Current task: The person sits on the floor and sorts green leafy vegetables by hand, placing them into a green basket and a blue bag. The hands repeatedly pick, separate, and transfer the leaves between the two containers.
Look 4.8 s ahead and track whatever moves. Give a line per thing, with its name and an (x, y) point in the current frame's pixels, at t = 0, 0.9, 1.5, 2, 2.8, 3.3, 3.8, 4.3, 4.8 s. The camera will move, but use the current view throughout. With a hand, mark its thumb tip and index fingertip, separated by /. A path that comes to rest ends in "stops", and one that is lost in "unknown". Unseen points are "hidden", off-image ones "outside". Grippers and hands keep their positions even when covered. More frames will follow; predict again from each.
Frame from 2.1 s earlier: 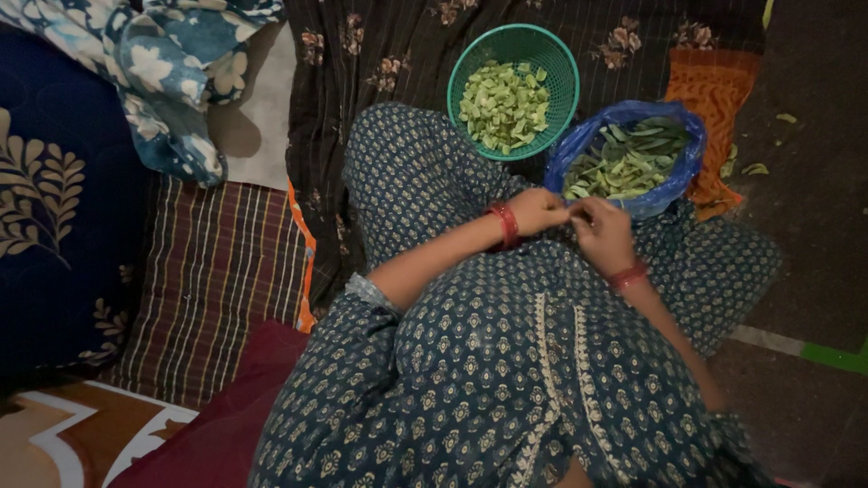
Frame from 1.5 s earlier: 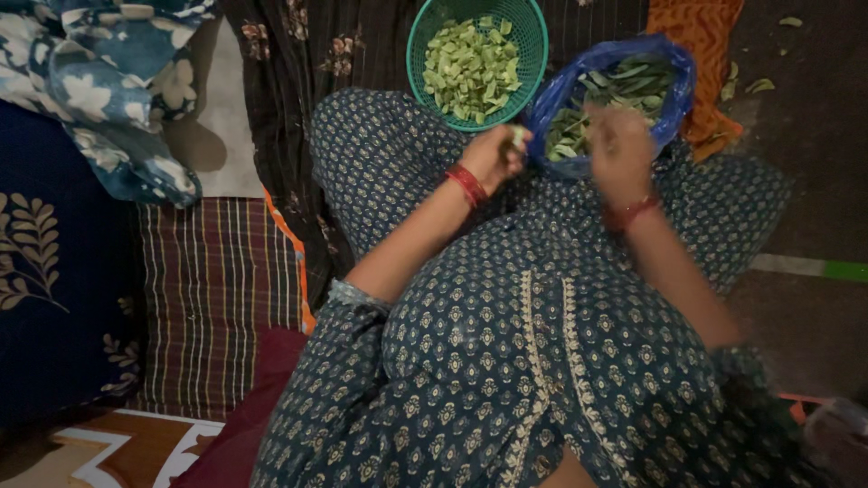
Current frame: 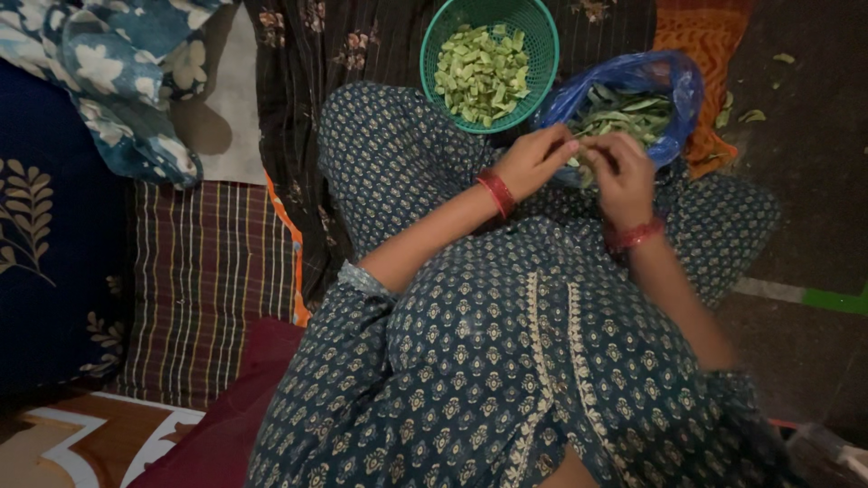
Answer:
green bean pod: (582, 160) (596, 165) (595, 161) (594, 157) (626, 154) (593, 163) (568, 169) stops
left hand: (572, 147)/(570, 144) (557, 160)/(555, 175) (681, 137)/(705, 68) (583, 164)/(578, 164) (557, 147)/(560, 163) (704, 167)/(766, 100) (567, 184)/(555, 183) (555, 163)/(556, 173) (559, 170)/(556, 186)
right hand: (590, 151)/(588, 142) (614, 156)/(611, 155) (617, 159)/(626, 143) (602, 159)/(606, 147) (611, 158)/(616, 150) (614, 162)/(604, 143) (573, 187)/(575, 179) (561, 183)/(561, 173) (566, 186)/(567, 176)

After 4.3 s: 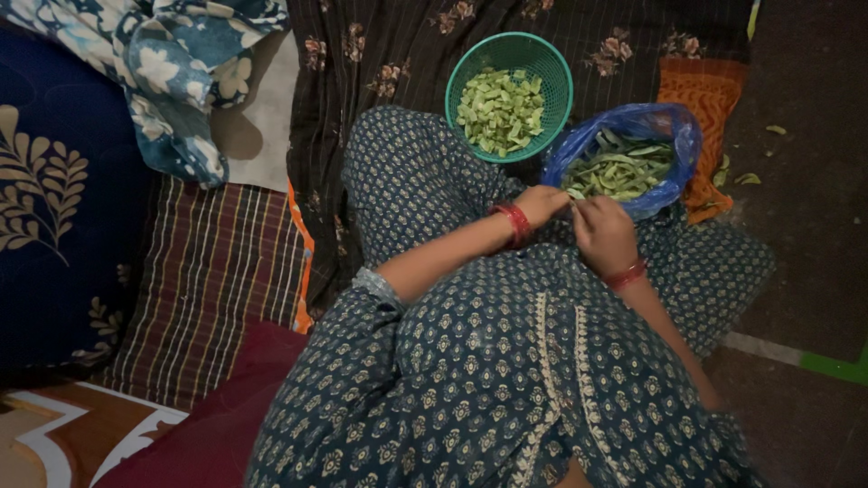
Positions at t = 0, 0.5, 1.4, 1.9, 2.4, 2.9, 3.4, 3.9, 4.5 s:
green bean pod: (574, 197) (578, 198) (575, 206) (569, 210) (571, 216) (571, 212) (564, 205) (506, 117) hidden
left hand: (568, 195)/(568, 205) (572, 202)/(567, 217) (573, 206)/(568, 224) (564, 200)/(565, 206) (568, 217)/(563, 216) (565, 206)/(560, 226) (556, 191)/(565, 203) (516, 122)/(522, 103) (591, 157)/(595, 154)
right hand: (575, 212)/(576, 203) (580, 215)/(581, 207) (581, 214)/(579, 209) (579, 217)/(578, 206) (572, 223)/(575, 215) (570, 220)/(571, 213) (575, 210)/(571, 198) (660, 177)/(655, 166) (655, 168)/(658, 158)

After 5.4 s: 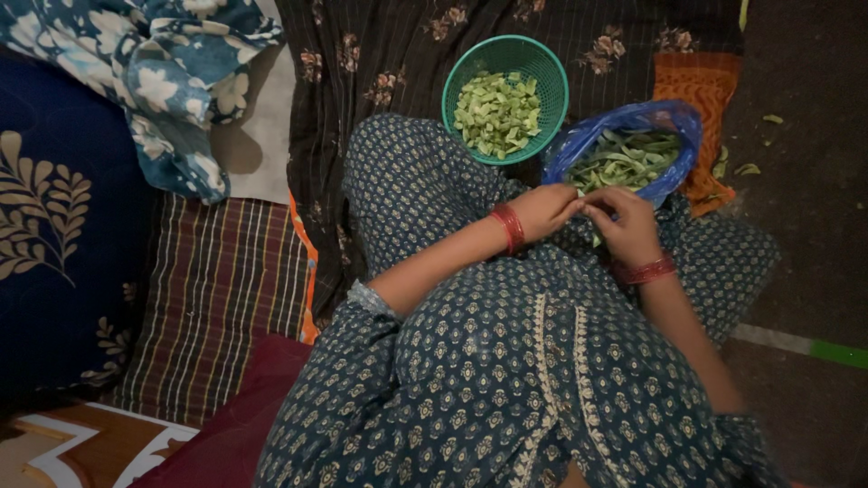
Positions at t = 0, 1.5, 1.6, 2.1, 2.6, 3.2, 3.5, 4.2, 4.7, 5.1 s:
green bean pod: (590, 220) (595, 214) (592, 213) (593, 205) (588, 213) (623, 216) (630, 199) (573, 195) (571, 200) (573, 190)
left hand: (580, 202)/(571, 205) (582, 223)/(585, 234) (580, 222)/(583, 234) (574, 213)/(573, 216) (573, 207)/(561, 227) (565, 207)/(559, 224) (650, 157)/(647, 154) (569, 195)/(570, 195) (570, 202)/(564, 206) (567, 189)/(561, 206)
right hand: (584, 208)/(584, 201) (615, 195)/(621, 188) (613, 197)/(619, 188) (591, 206)/(595, 193) (573, 214)/(577, 206) (607, 206)/(608, 203) (612, 195)/(608, 190) (580, 201)/(568, 201) (576, 207)/(576, 202) (595, 220)/(579, 204)

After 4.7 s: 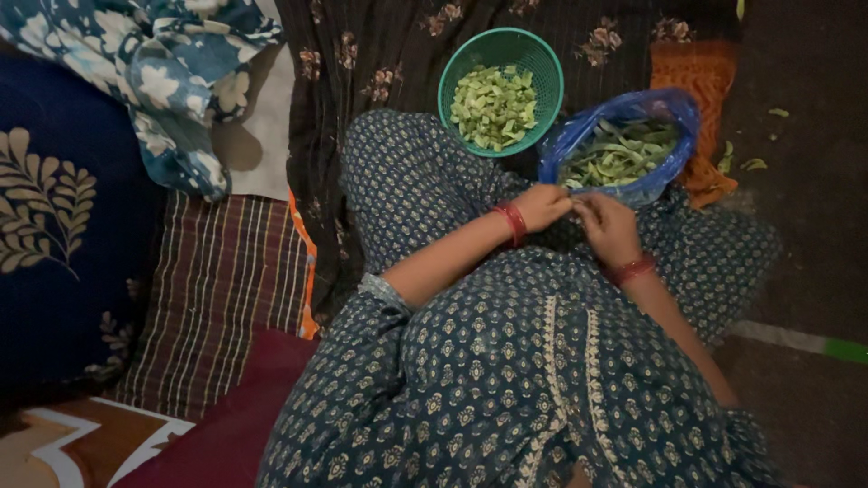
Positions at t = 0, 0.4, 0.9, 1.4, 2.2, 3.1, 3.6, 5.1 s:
green bean pod: (574, 198) (576, 188) (583, 195) (581, 210) (581, 206) (584, 206) (565, 177) (572, 200)
left hand: (572, 201)/(566, 204) (570, 187)/(563, 205) (582, 197)/(581, 214) (584, 218)/(572, 218) (574, 192)/(576, 202) (585, 203)/(574, 220) (564, 173)/(571, 184) (571, 184)/(565, 197)
right hand: (579, 206)/(579, 200) (598, 218)/(582, 203) (588, 207)/(591, 192) (582, 213)/(587, 211) (583, 212)/(581, 198) (591, 203)/(591, 204) (610, 194)/(614, 194) (585, 216)/(586, 212)

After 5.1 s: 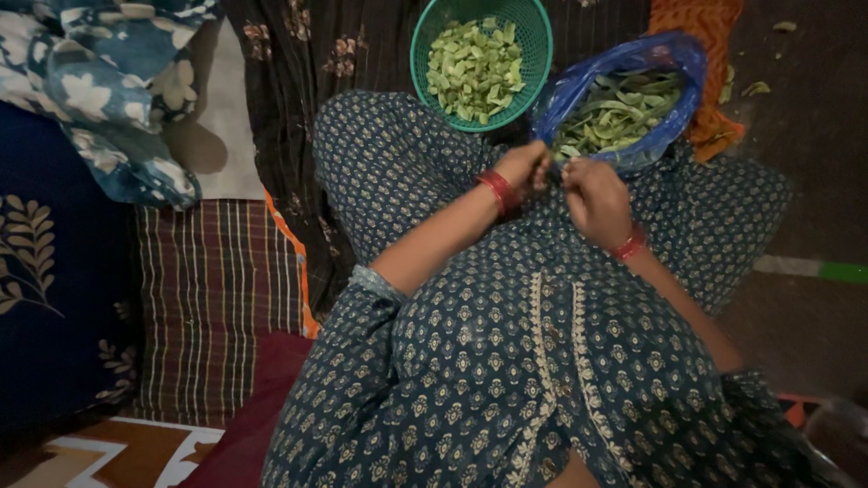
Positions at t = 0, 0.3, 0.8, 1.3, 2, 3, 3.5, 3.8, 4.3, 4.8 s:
green bean pod: (553, 163) (535, 137) hidden hidden hidden hidden hidden hidden hidden hidden
green bean pod: hidden hidden hidden (594, 141) (577, 156) (609, 146) (598, 150) (588, 151) (589, 158) (601, 150)
left hand: (552, 144)/(547, 158) (532, 126)/(543, 133) (506, 86)/(505, 45) (587, 141)/(586, 128) (570, 151)/(575, 164) (590, 156)/(586, 158) (581, 168)/(577, 168) (581, 178)/(569, 174) (572, 186)/(572, 175) (626, 163)/(627, 144)
right hand: (567, 179)/(567, 175) (579, 147)/(573, 142) (643, 114)/(641, 107) (587, 144)/(591, 128) (580, 156)/(587, 155) (636, 137)/(636, 136) (594, 159)/(608, 125) (582, 160)/(600, 127) (591, 164)/(591, 139) (571, 177)/(567, 160)

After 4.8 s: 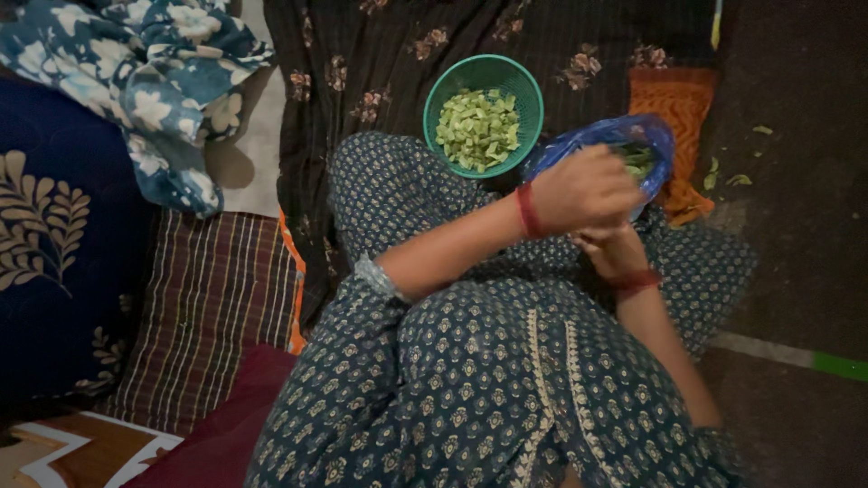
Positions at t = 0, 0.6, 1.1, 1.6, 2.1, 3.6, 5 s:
green bean pod: (600, 208) (615, 199) (583, 212) (597, 212) (576, 220) (563, 205) (502, 149)
left hand: (624, 218)/(625, 201) (616, 199)/(609, 183) (570, 230)/(556, 245) (516, 156)/(520, 176) (569, 222)/(549, 243) (553, 189)/(555, 197) (511, 146)/(518, 142)
right hand: (571, 229)/(569, 214) (607, 205)/(620, 182) (582, 218)/(583, 199) (591, 210)/(611, 198) (574, 221)/(576, 213) (575, 212)/(575, 206) (674, 170)/(669, 160)

